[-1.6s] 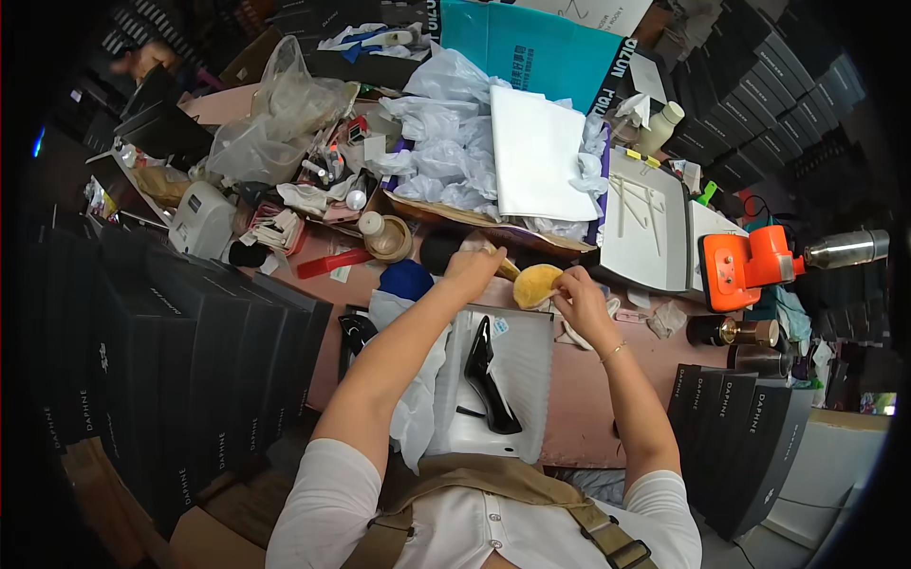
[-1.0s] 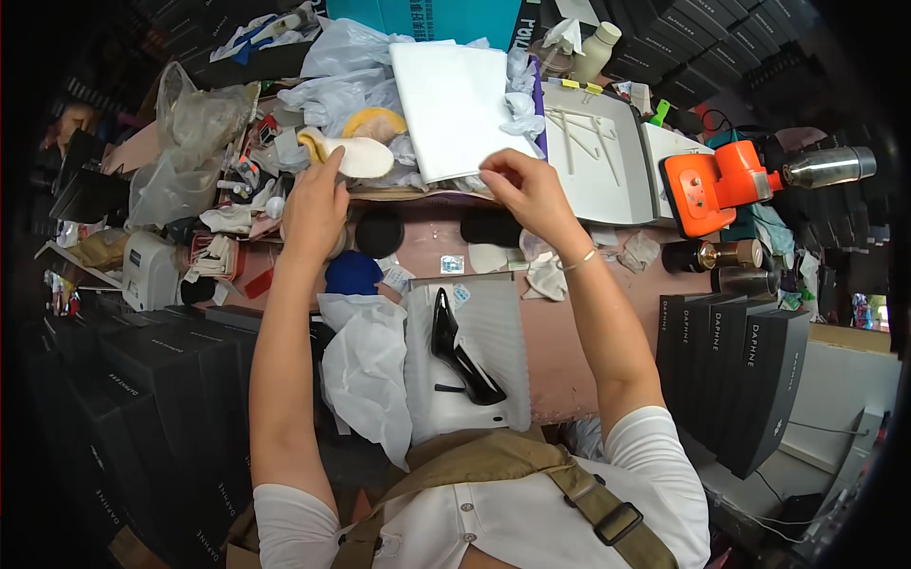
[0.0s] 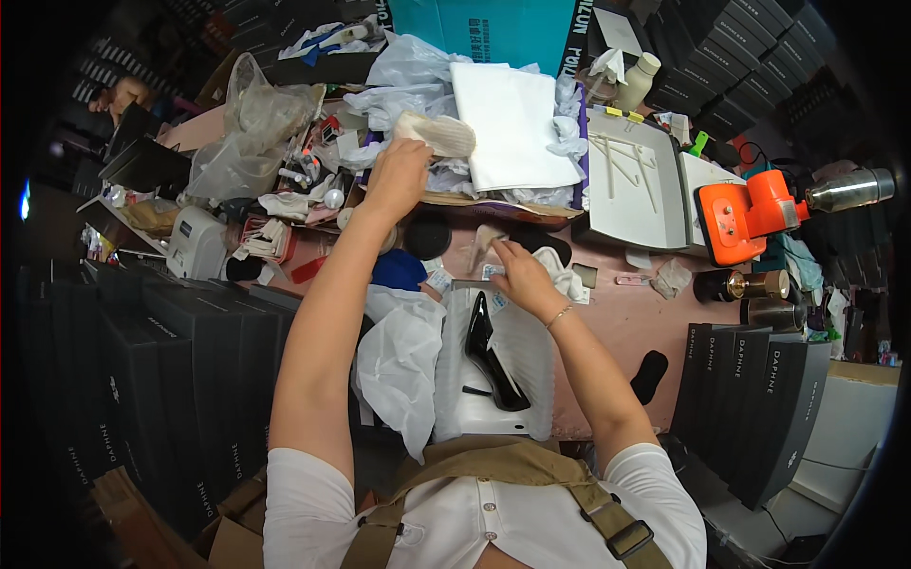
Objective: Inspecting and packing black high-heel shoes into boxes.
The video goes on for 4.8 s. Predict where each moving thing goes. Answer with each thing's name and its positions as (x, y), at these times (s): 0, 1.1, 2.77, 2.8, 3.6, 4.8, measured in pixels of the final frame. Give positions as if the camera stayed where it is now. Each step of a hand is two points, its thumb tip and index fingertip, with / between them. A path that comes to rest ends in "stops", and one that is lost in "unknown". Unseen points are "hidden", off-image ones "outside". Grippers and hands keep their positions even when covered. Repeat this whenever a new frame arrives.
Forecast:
black patent high-heel shoe: (490, 360) (432, 379) (494, 398) (493, 398) (509, 408) (497, 417)
white foam toe insert: hidden (425, 355) hidden hidden hidden (485, 377)
left hand: (422, 164)/(428, 152) (407, 381)/(444, 376) (441, 384)/(473, 381) (442, 383)/(472, 382) (415, 366)/(442, 343) (446, 376)/(437, 349)
right hand: (498, 271)/(500, 241) (535, 373)/(540, 361) (485, 403)/(480, 398) (495, 408)/(489, 403) (435, 398)/(446, 378) (454, 393)/(450, 368)

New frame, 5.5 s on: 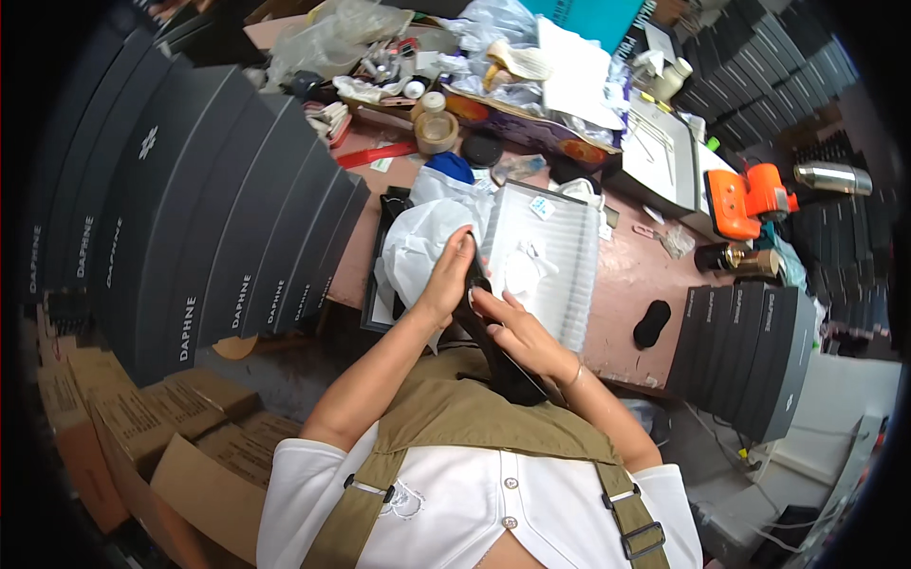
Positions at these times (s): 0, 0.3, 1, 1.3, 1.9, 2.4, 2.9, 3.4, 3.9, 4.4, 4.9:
black patent high-heel shoe: (488, 330) (478, 327) (482, 316) (482, 317) (476, 298) (484, 295) (477, 295) (481, 306) (476, 293) (503, 296) (478, 275)
white foam toe insert: (520, 275) (520, 275) (520, 275) (520, 275) (526, 267) (480, 276) (480, 271) (467, 272) (469, 265) (500, 266) (479, 234)
crumpled white tissue wad: (537, 257) (537, 257) (537, 257) (537, 257) (537, 257) (537, 257) (537, 257) (537, 257) (507, 282) (503, 277) hidden
left hand: (465, 240)/(474, 228) (458, 235)/(463, 232) (448, 260)/(476, 271) (448, 263)/(478, 283) (445, 264)/(484, 273) (463, 265)/(494, 274) (475, 284)/(476, 271) (470, 281)/(472, 278) (460, 271)/(465, 270) (489, 291)/(489, 263) (484, 264)/(511, 272)
right hand: (492, 331)/(475, 304) (450, 295)/(456, 301) (479, 334)/(470, 307) (472, 336)/(461, 302) (532, 281)/(537, 278) (493, 284)/(497, 275) (527, 287)/(535, 272) (478, 263)/(481, 224) (506, 298)/(504, 268) (503, 281)/(523, 226) (523, 345)/(523, 294)

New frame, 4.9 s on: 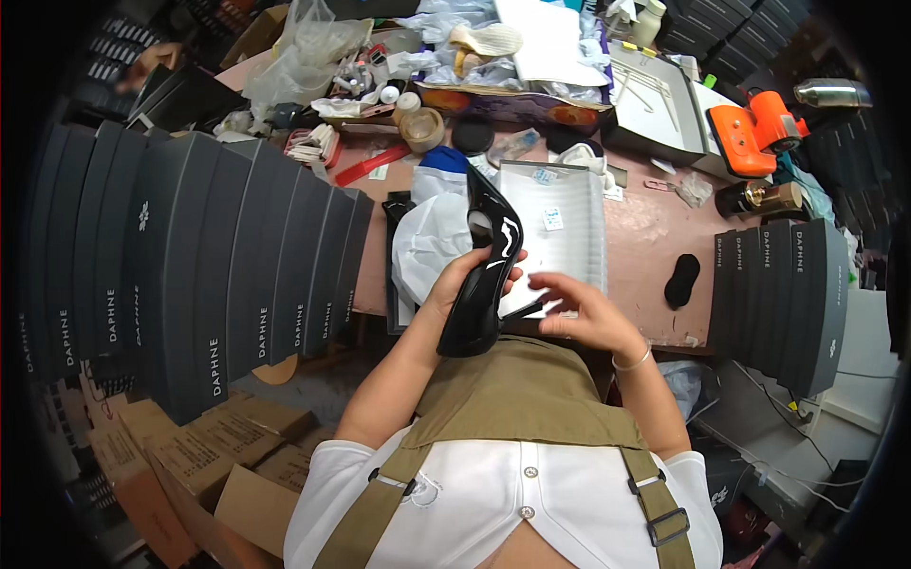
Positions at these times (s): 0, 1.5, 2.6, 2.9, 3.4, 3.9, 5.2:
black patent high-heel shoe: (485, 263) (498, 265) (496, 264) (504, 270) (522, 276) (515, 283) (511, 287)
small white wiping cloth: (584, 158) (584, 158) (584, 158) (573, 166) (626, 249) (621, 249) (611, 268)
white foam toe insert: (480, 222) (489, 230) (479, 240) (489, 242) (509, 242) (503, 247) (497, 250)
left hand: (489, 251)/(518, 254) (502, 251)/(519, 256) (509, 279)/(501, 267) (514, 285)/(507, 272) (531, 287)/(526, 275) (526, 293)/(516, 277) (519, 298)/(514, 283)
right hand: (539, 326)/(532, 275) (536, 313)/(531, 310) (610, 161)/(613, 163) (590, 183)/(592, 178) (643, 273)/(641, 266) (641, 233)/(642, 232) (614, 289)/(622, 286)

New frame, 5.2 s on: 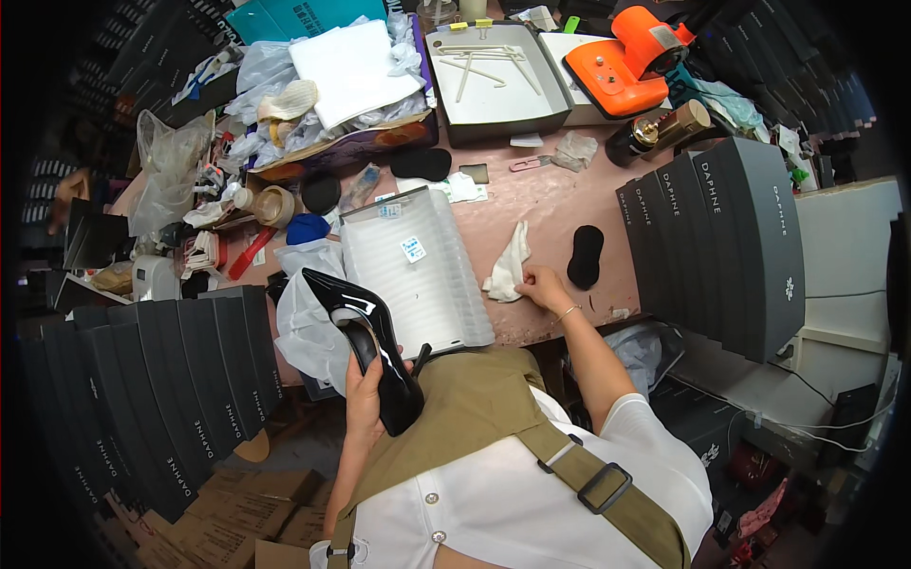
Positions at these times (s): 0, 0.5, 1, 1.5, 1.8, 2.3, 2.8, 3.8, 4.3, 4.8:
black patent high-heel shoe: (372, 346) (379, 338) (372, 335) (370, 339) (369, 339) (366, 341) (368, 339) (338, 333) (353, 328) (347, 337)
small white wiping cloth: (507, 267) (476, 346) (393, 397) (396, 422) (393, 422) (406, 378) (383, 397) (405, 368) (405, 359) (431, 384)
white foam toe insert: (346, 317) (355, 305) (347, 305) (345, 311) (342, 312) (337, 310) (342, 310) (333, 300) (329, 295) hidden
left hand: (380, 356)/(377, 339) (382, 350)/(391, 335) (374, 350)/(380, 328) (380, 355)/(376, 330) (379, 354)/(375, 332) (369, 352)/(376, 332) (368, 352)/(378, 332) (324, 330)/(359, 328) (350, 328)/(366, 320) (347, 365)/(342, 305)
right hand: (516, 288)/(525, 282) (481, 321)/(495, 324) (390, 391)/(380, 379) (389, 416)/(383, 409) (391, 411)/(385, 406) (404, 362)/(413, 354) (389, 397)/(376, 391) (418, 376)/(391, 345) (407, 365)/(384, 335) (394, 361)/(390, 347)

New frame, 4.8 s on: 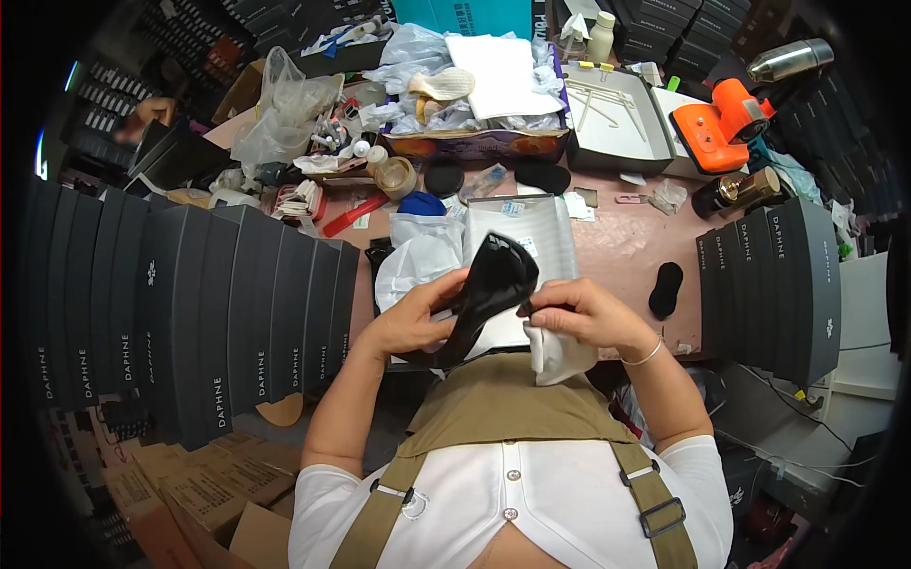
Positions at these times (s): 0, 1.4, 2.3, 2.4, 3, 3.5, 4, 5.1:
black patent high-heel shoe: (484, 296) (486, 321) (476, 320) (472, 322) (456, 321) (437, 318) (434, 322) (437, 329)
small white wiping cloth: (557, 353) (531, 294) (581, 297) (562, 297) (519, 313) (437, 207) (387, 167) (398, 166)
left hand: (474, 323)/(477, 270) (494, 325)/(495, 307) (485, 323)/(485, 311) (480, 324)/(485, 313) (466, 330)/(472, 315) (444, 325)/(450, 313) (442, 330)/(443, 318) (436, 340)/(441, 321)
right hand: (534, 322)/(525, 313) (534, 294)/(537, 286) (575, 289)/(575, 280) (560, 294)/(559, 282) (516, 283)/(505, 279) (424, 189)/(422, 185) (385, 165)/(382, 156) (388, 155)/(387, 149)

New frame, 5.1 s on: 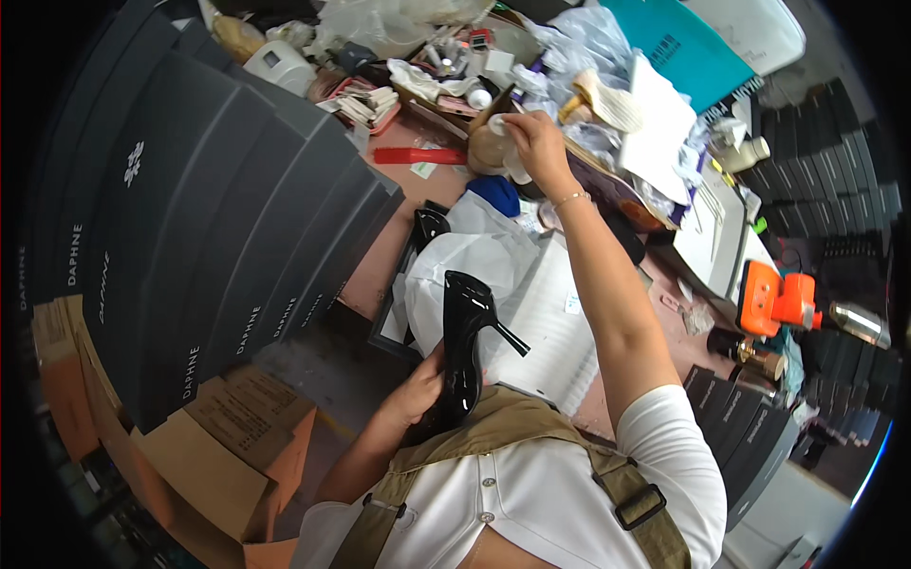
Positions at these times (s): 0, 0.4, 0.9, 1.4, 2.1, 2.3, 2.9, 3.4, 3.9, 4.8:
black patent high-heel shoe: (464, 349) (487, 377) (507, 390) (502, 395) (497, 387) (485, 381) (485, 378) (481, 382) (490, 369) (515, 355)
small white wiping cloth: (511, 147) (580, 410) (566, 417) (565, 421) (591, 416) (589, 406) (554, 406) (575, 400) (598, 371) (535, 419)
left hand: (462, 364)/(469, 339) (488, 393)/(496, 364) (509, 412)/(514, 382) (502, 417)/(510, 386) (497, 413)/(507, 385) (489, 395)/(500, 385) (485, 385)/(498, 376) (487, 387)/(500, 368) (491, 382)/(504, 367) (521, 364)/(535, 353)
right hand: (508, 129)/(510, 121) (582, 386)/(579, 382) (564, 418)/(570, 412) (560, 422)/(567, 417) (581, 412)/(589, 408) (586, 401)/(592, 392) (562, 396)/(568, 390) (498, 404)/(497, 399) (611, 329)/(616, 323) (543, 429)/(546, 421)

